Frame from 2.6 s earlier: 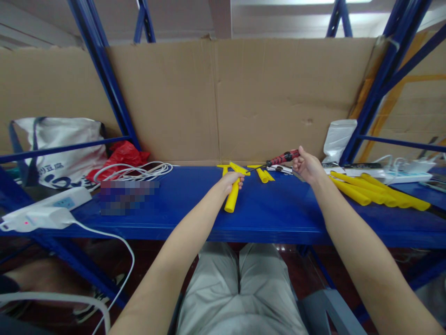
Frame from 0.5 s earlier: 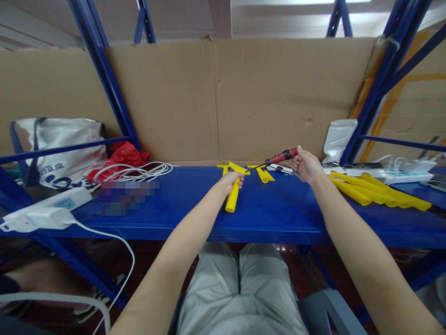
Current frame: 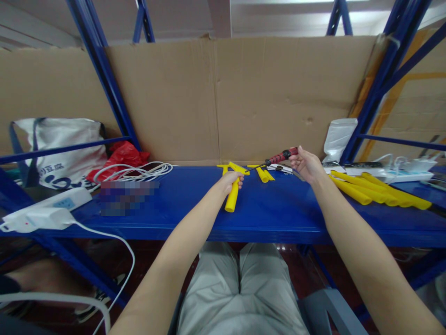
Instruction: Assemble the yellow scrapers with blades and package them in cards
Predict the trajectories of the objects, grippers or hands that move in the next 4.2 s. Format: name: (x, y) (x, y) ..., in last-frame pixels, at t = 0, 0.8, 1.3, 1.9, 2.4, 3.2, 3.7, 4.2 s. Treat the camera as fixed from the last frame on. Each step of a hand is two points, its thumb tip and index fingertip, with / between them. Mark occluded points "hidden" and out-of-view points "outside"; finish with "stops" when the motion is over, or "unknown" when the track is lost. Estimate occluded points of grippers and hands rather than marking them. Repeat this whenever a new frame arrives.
red and black screwdriver: (279, 157) (281, 160) (280, 157) (279, 156) (283, 160) (263, 182) (259, 187) (259, 187)
left hand: (247, 171)/(246, 172) (246, 170)/(245, 171) (246, 173)/(245, 173) (247, 174)/(245, 174) (247, 175)/(246, 173) (245, 174)/(245, 173) (244, 182)/(250, 170) (246, 183)/(255, 174)
right hand: (295, 144)/(293, 151) (295, 144)/(293, 152) (294, 143)/(298, 153) (292, 144)/(292, 151) (296, 145)/(305, 155) (270, 178)/(277, 181) (280, 184)/(281, 184) (290, 178)/(288, 172)

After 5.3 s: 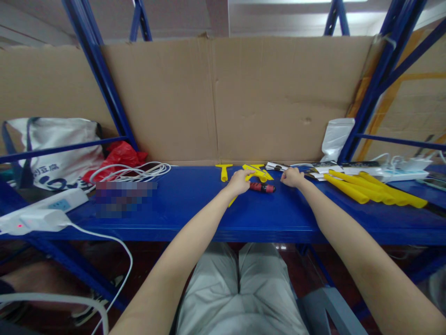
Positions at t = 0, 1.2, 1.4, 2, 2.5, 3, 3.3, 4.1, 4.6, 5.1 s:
left hand: (248, 181)/(255, 172) (249, 182)/(258, 174) (249, 182)/(258, 173) (245, 182)/(259, 170) (246, 175)/(247, 155) (249, 176)/(244, 157) (250, 176)/(243, 157) (251, 176)/(245, 160) stops
right hand: (281, 180)/(280, 182) (260, 174)/(261, 172) (260, 174)/(261, 170) (261, 171)/(261, 174) (288, 171)/(281, 170) (290, 176)/(285, 173) (290, 178)/(286, 170) (290, 179)/(288, 173) (291, 177)/(287, 176) (288, 176)/(285, 178)

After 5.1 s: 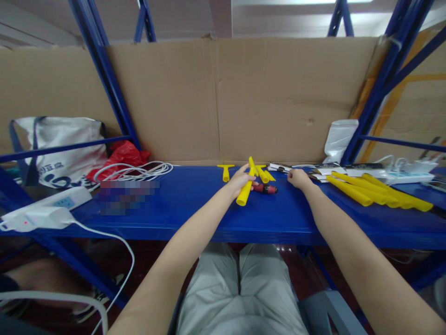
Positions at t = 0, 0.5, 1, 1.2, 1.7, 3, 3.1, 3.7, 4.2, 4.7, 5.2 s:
red and black screwdriver: (261, 188) (261, 188) (261, 188) (261, 188) (261, 188) (261, 188) (261, 188) (261, 188) (261, 188) (264, 180) (288, 165)
left hand: (255, 178)/(250, 162) (256, 179)/(251, 164) (256, 179)/(253, 164) (256, 179)/(252, 164) (256, 179)/(252, 163) (261, 185)/(261, 167) (261, 186)/(261, 168) (261, 185)/(262, 168) (256, 176)/(250, 163) (252, 177)/(245, 164) (253, 180)/(249, 168)
right hand: (291, 178)/(288, 179) (288, 178)/(284, 178) (288, 180)/(282, 179) (287, 180)/(281, 179) (285, 179)/(282, 180) (264, 169)/(270, 166) (265, 169)/(271, 166) (264, 168)/(269, 165) (263, 177)/(267, 178) (268, 181)/(273, 182) (296, 146)/(299, 154)

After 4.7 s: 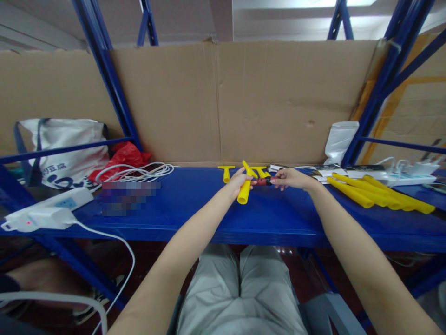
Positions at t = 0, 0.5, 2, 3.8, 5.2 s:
red and black screwdriver: (264, 181) (288, 166) (284, 159) stops
right hand: (269, 182)/(274, 183) (297, 147)/(299, 156) (299, 147)/(299, 151) (304, 150)/(298, 152) (306, 150)/(301, 153)

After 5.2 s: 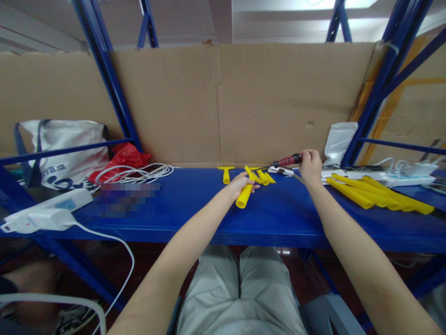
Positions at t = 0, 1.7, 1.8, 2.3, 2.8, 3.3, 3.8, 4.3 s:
right hand: (305, 151)/(301, 154) (305, 151)/(301, 154) (305, 151)/(301, 154) (296, 149)/(297, 154) stops

